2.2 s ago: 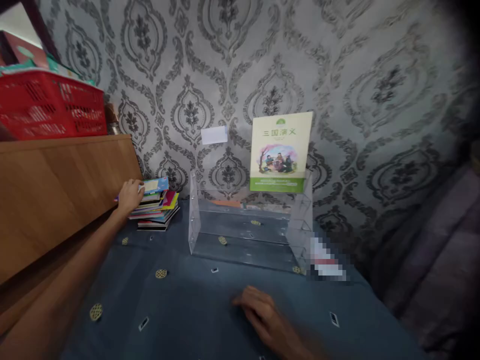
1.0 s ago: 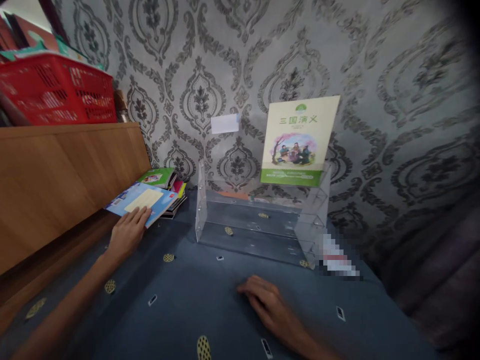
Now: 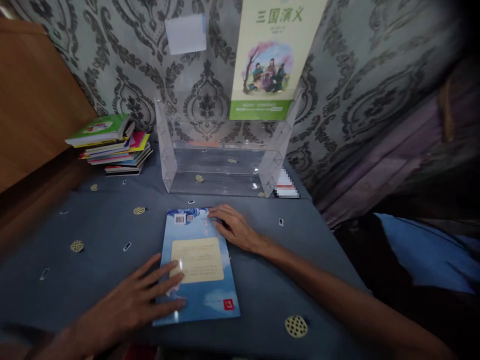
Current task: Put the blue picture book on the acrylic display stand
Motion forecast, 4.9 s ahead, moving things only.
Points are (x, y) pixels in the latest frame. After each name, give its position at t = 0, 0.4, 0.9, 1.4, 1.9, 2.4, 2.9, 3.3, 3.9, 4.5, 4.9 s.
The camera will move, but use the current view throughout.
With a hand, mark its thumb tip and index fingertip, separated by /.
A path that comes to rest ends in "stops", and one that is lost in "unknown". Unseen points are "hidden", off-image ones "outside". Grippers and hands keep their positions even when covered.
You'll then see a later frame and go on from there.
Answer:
blue picture book: (197, 262) (184, 247) (184, 246) (190, 247) (197, 248) (194, 246) (191, 246) (189, 248) (182, 238) (188, 229) (189, 229)
left hand: (159, 302)/(185, 302) (154, 248)/(171, 234) (216, 238)/(213, 213) unknown
right hand: (215, 221)/(207, 218) (223, 214)/(215, 211) (234, 202)/(225, 199) (238, 200)/(229, 196) (239, 200)/(230, 197) (240, 199)/(231, 196) (232, 210)/(224, 208) (228, 219)/(224, 219) (210, 209)/(207, 204) (209, 202)/(206, 198) (211, 203)/(207, 201)

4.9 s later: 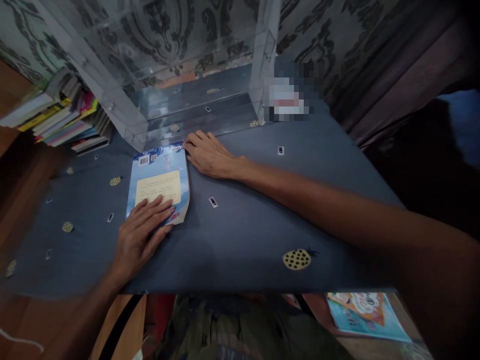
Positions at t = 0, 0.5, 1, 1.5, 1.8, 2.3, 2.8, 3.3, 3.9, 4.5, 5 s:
blue picture book: (158, 187) (158, 186) (158, 186) (157, 187) (156, 188) (155, 193) (157, 194) (158, 196) (162, 196) (157, 196) (157, 196)
left hand: (169, 225)/(177, 209) (168, 223)/(178, 209) (165, 221)/(177, 209) (167, 224)/(178, 211) (171, 229)/(178, 212) (182, 177)/(188, 161) (183, 157)/(189, 146) (175, 163)/(182, 149) (143, 171)/(153, 161) stops
right hand: (188, 154)/(185, 153) (199, 195)/(179, 197) (200, 196)/(176, 195) (197, 202)/(175, 206) (190, 234)/(181, 232) (187, 243)/(193, 240) (188, 238)/(193, 239) (184, 192)/(177, 187) (178, 169)/(173, 156) (186, 238)/(174, 195) (186, 238)/(174, 196)

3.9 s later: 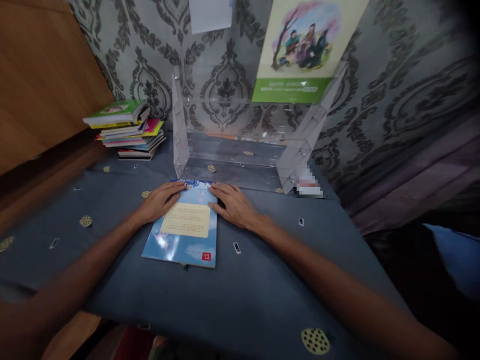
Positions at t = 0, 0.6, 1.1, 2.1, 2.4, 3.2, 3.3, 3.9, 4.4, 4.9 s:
blue picture book: (185, 221) (184, 220) (184, 220) (213, 285) (217, 291) (251, 193) (249, 187) (237, 193) (240, 217) (213, 244)
left hand: (180, 193)/(188, 187) (180, 194)/(189, 187) (178, 193)/(186, 187) (204, 231)/(215, 222) (208, 237)/(222, 228) (211, 186)/(219, 192) (228, 194)/(221, 192) (233, 209)/(227, 210) (222, 184)/(219, 192) (231, 239)/(223, 224)
right hand: (209, 203)/(207, 189) (202, 275)/(201, 226) (202, 274)/(201, 227) (251, 355)/(228, 314) (253, 357)/(233, 324) (314, 201)/(291, 214) (293, 209)/(273, 208) (270, 230)/(262, 231) (263, 288)/(244, 249) (281, 212)/(268, 216)

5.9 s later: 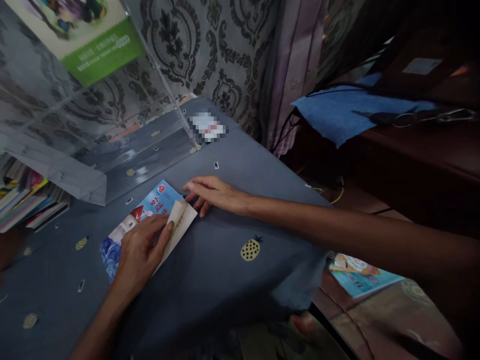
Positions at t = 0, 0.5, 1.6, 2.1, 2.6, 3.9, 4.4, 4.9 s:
blue picture book: (146, 230) (147, 232) (145, 228) (123, 221) (127, 222) (122, 230) hidden outside
left hand: (173, 223)/(177, 229) (175, 231)/(181, 224) (107, 198)/(112, 212) (40, 211)/(91, 230) unknown
right hand: (183, 184)/(183, 194) (181, 194)/(181, 197) (164, 201)/(169, 188) (157, 211)/(152, 191) (160, 205)/(161, 196) (149, 206)/(156, 202) unknown

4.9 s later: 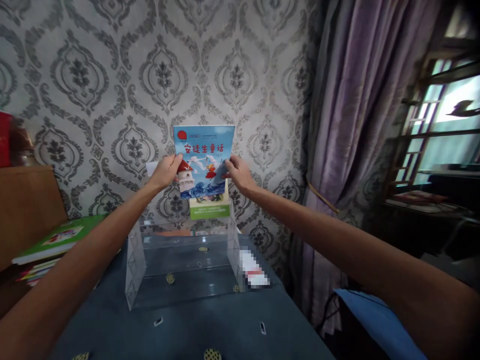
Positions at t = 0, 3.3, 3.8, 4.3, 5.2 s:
blue picture book: (203, 162) (206, 186) (207, 187) (207, 188) (210, 183)
left hand: (184, 153)/(184, 167) (191, 182)/(190, 180) (189, 181)/(186, 183) (189, 178)/(186, 180) (85, 240)/(75, 231)
right hand: (224, 160)/(222, 164) (227, 187)/(223, 194) (229, 187)/(224, 193) (231, 183)/(222, 189) outside/(175, 356)

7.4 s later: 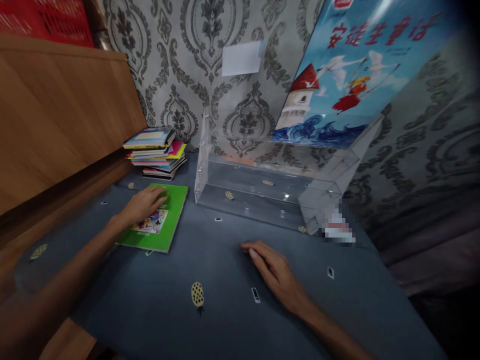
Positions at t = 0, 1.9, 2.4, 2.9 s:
bright green cartoon book: (153, 217) (200, 288) stops
left hand: (165, 199)/(167, 194) (138, 193)/(133, 190) unknown

